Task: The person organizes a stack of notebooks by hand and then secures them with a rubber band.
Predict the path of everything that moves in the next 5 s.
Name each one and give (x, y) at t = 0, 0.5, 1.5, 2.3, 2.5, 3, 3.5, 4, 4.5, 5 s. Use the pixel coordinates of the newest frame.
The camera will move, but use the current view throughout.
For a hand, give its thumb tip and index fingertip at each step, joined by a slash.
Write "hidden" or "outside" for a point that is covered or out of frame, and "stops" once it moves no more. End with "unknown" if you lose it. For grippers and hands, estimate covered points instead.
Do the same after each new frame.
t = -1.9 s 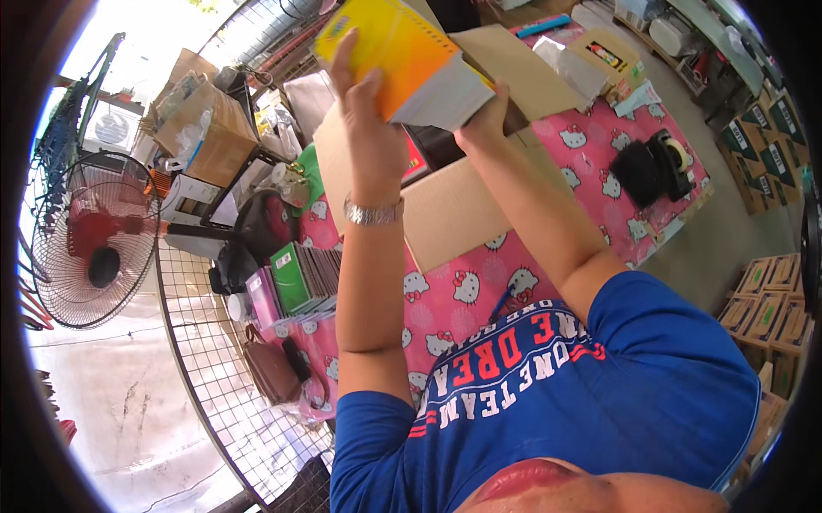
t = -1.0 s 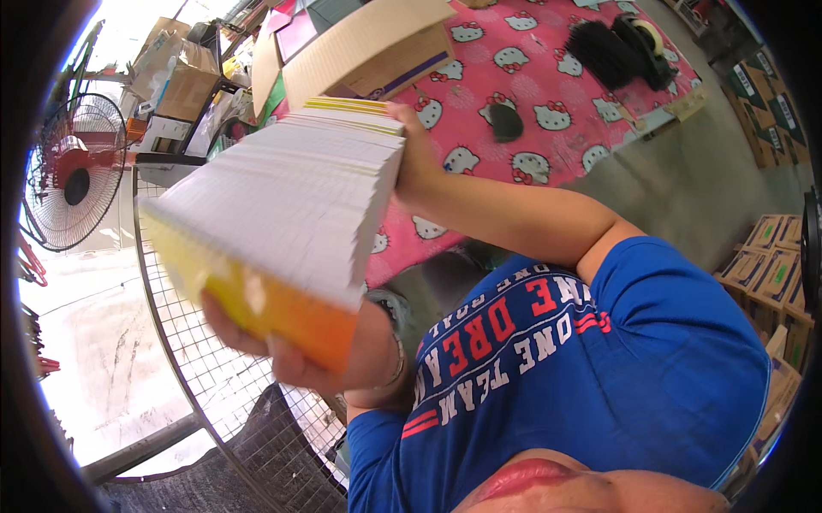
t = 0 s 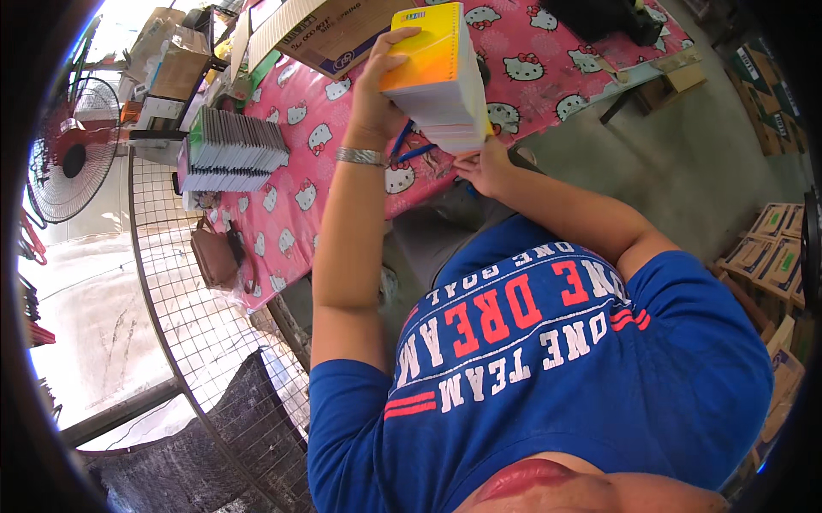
stack of yellow unbound notebooks: (437, 74) (430, 80) (425, 86) (420, 92) (426, 90) (441, 94) (443, 91) (448, 90) (453, 98) (445, 96)
green plastic stool: hidden hidden hidden hidden hidden hidden hidden (580, 261) (578, 305) (584, 289)
left hand: (396, 57)/(414, 29) (374, 63)/(409, 33) (321, 55)/(362, 32) (403, 87)/(417, 78) (399, 82)/(410, 72) (407, 130)/(357, 103) (403, 119)/(367, 92) (436, 128)/(426, 91) (438, 122)/(423, 81) (372, 71)/(354, 27)
right hand: (482, 130)/(463, 132) (481, 127)/(481, 130) (514, 77)/(488, 90) (472, 101)/(463, 113) (477, 102)/(463, 113) (505, 52)/(476, 25) (534, 64)/(520, 53) (538, 283)/(543, 259) (586, 296)/(607, 283) (511, 215)/(517, 208)

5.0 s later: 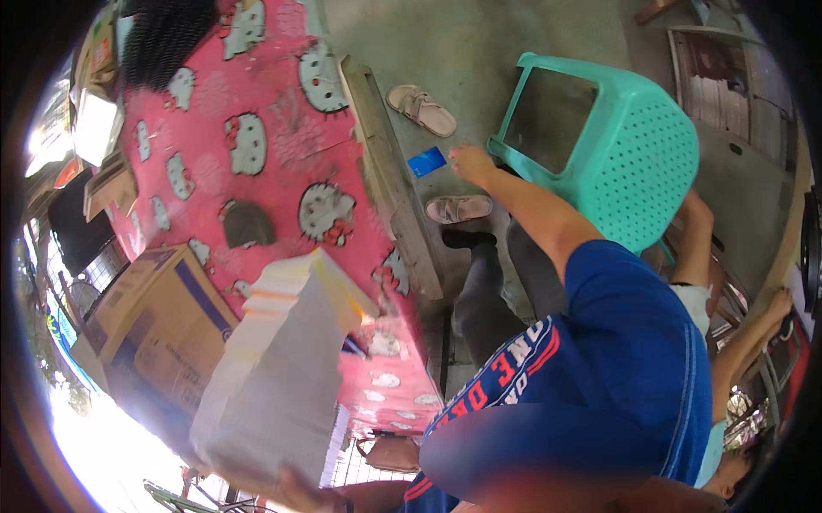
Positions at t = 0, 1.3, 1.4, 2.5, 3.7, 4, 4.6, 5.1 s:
stack of yellow unbound notebooks: (276, 372) (260, 456) (260, 458) (242, 475) (227, 454) (212, 503) (172, 507) (188, 504)
blue notebook cover: (426, 162) (429, 165) (427, 166) (225, 167) (157, 396) (143, 381) stops
green plastic stool: (604, 147) (604, 147) (604, 147) (604, 147) (604, 147) (576, 153) (550, 113) hidden
left hand: (262, 465)/(221, 452) outside outside (273, 413)/(215, 409) (307, 409)/(235, 401) (292, 412)/(221, 406) (295, 413)/(230, 407) (304, 415)/(238, 409)
right hand: (454, 166)/(448, 154) (439, 157)/(440, 146) (437, 159)/(438, 146) (221, 206)/(219, 185) (159, 431)/(158, 422) (501, 165)/(499, 154) (489, 145)/(493, 138) (474, 126)/(474, 125)

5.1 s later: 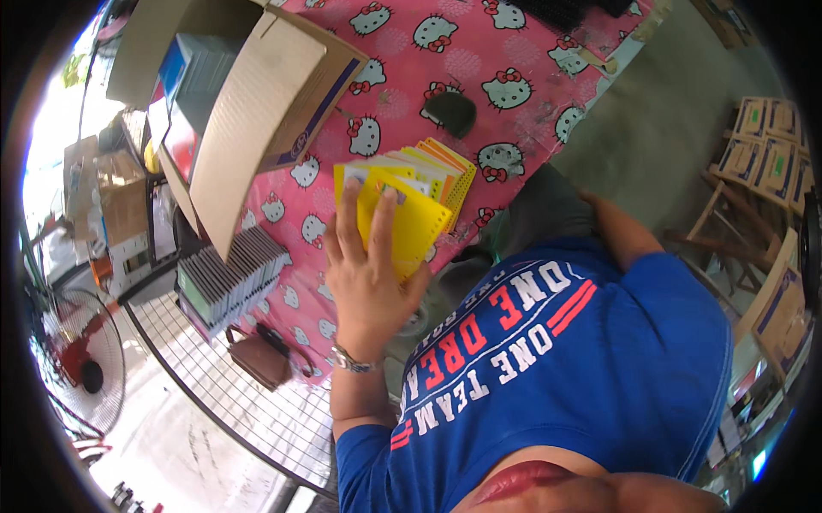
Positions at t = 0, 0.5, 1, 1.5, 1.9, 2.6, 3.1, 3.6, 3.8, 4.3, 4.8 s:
stack of yellow unbound notebooks: (408, 203) (510, 310) (441, 263) (416, 214) (413, 214) (427, 247) stops
blue-handled pliers: (394, 243) (394, 243) (394, 243) (394, 243) (394, 243) hidden hidden (487, 132) (512, 138) stops
small bunch of black spiral coils: hidden hidden hidden hidden hidden hidden hidden hidden hidden (613, 19) (656, 100)
yellow notebook: hidden hidden hidden hidden hidden hidden hidden (378, 211) (386, 218) (348, 251) (356, 249)
left hand: (412, 252)/(388, 190) (373, 220)/(345, 161) (324, 170)/(326, 147) (329, 166)/(334, 148) (327, 176)/(332, 159) (323, 271)/(326, 254) (397, 360)/(377, 349) (399, 246)/(377, 225) (401, 249)/(383, 225) (337, 289)/(322, 262) (337, 293)/(325, 271)
right hand: (561, 204)/(558, 203) (379, 196)/(320, 157) (358, 215)/(322, 198) (443, 194)/(436, 157) (397, 230)/(439, 187) (437, 260)/(422, 248) (431, 276)/(421, 274) (479, 110)/(472, 104) outside outside (521, 33)/(525, 2)

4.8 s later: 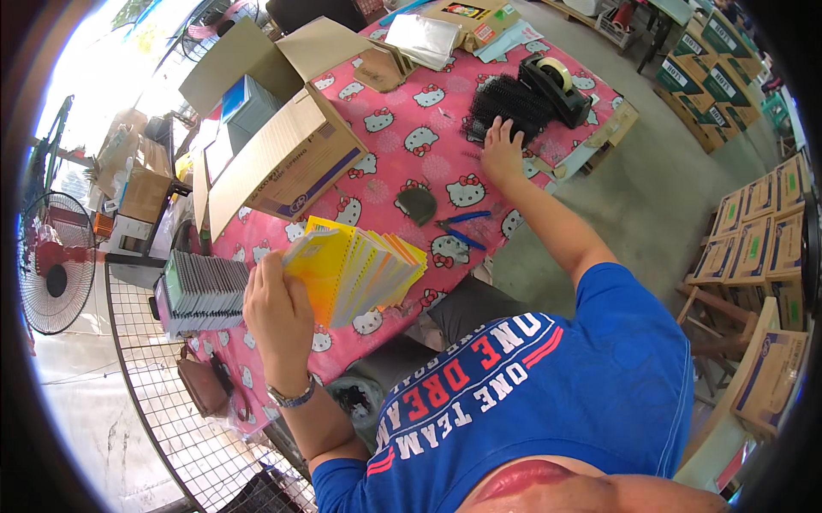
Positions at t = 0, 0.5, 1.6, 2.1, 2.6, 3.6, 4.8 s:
small bunch of black spiral coils: (480, 131) (455, 161) (472, 175) stops
yellow notebook: (308, 253) (313, 244) (328, 244) (324, 245) (313, 257) (303, 260) (342, 307)
single black spiral coil: hidden hidden hidden (419, 134) (357, 208) (359, 194) (393, 219)
left hand: (285, 279)/(283, 261) (292, 270)/(287, 253) (321, 250)/(306, 249) (317, 249)/(307, 245) (323, 237)/(313, 233) (319, 239)/(307, 224) (294, 194)/(280, 187)
right hand: (486, 148)/(491, 120) (469, 177)/(471, 148) (480, 130)/(470, 124) (412, 149)/(399, 145) (349, 236)/(335, 217) (333, 215)/(304, 202) (337, 97)/(334, 86)

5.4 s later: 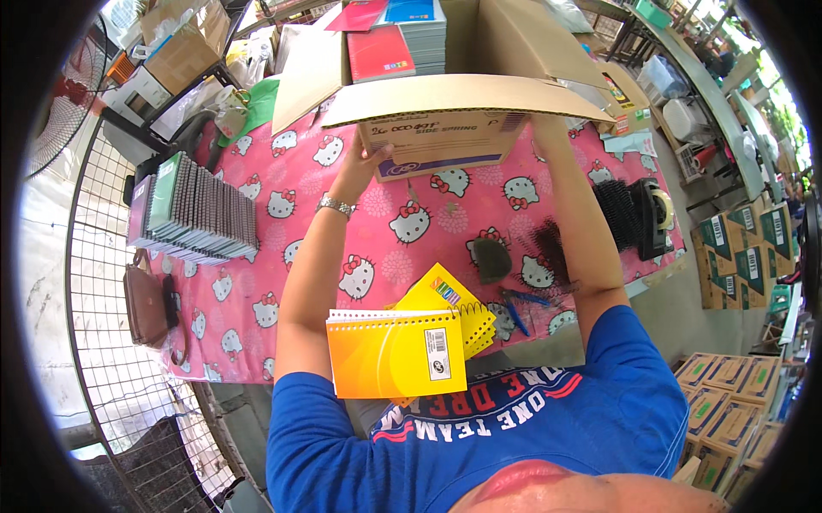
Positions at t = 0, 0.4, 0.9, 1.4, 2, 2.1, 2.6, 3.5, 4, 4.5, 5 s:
open cardboard box of notebooks: (443, 92) (449, 94) (495, 213) stops
dark green rubber pad: (489, 259) (489, 259) (474, 237) (504, 267) (567, 232) (547, 322) (539, 461) (460, 428) (452, 342) (459, 276) hidden
yellow notebook: (397, 353) (397, 353) (392, 307) (418, 328) (437, 318) (428, 321) (433, 317) (419, 307) (413, 298) (421, 306) (422, 261)
single black spiral coil: (514, 300) (514, 300) hidden hidden (571, 295) (515, 287) (502, 310) (432, 304) (412, 280) (422, 246) (410, 198)
left hand: (389, 149)/(373, 123) (390, 161)/(383, 126) (374, 299)/(358, 262) (381, 296)/(377, 268) (440, 293)/(411, 266) (440, 294)/(411, 266) (433, 291)/(406, 265) (382, 280)/(368, 253) (375, 260)/(363, 237) (395, 270)/(379, 245) (357, 253)/(356, 245)
right hand: (514, 99)/(517, 81) (539, 118)/(539, 105) (466, 238)/(478, 212) (487, 260)/(498, 236) (543, 202)/(520, 179) (562, 198)/(498, 188) (564, 314)/(498, 291) (492, 305)/(421, 288) (459, 258)/(393, 236) (432, 273)/(406, 249) (461, 224)/(469, 203)

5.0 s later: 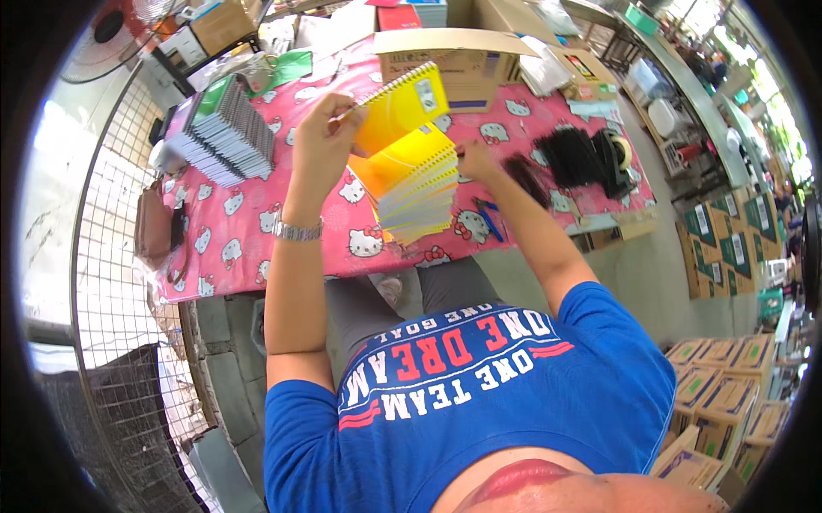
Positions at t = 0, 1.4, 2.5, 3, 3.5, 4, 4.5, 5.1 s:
blue-handled pliers: (488, 215) (380, 166) (482, 224) stops
yellow notebook: (399, 109) (400, 135) hidden (292, 244) stops
single black spiral coil: (396, 85) (394, 113) hidden hidden hidden hidden hidden hidden
single black spiral coil: hidden hidden hidden (503, 122) (463, 124) (458, 131) (447, 138) (481, 156)
left hand: (358, 113)/(357, 114) (357, 146)/(359, 131) (413, 135)/(407, 117) (380, 147)/(388, 130) (410, 137)/(405, 122) (412, 139)/(409, 125) (426, 146)/(425, 126) (429, 149)/(416, 132)
right hand: (441, 161)/(449, 147) (382, 181)/(378, 145) (526, 164)/(522, 156) (481, 114)/(465, 102) (454, 129)/(439, 112) (448, 135)/(442, 122) (449, 127)/(437, 108) (454, 148)/(450, 135)

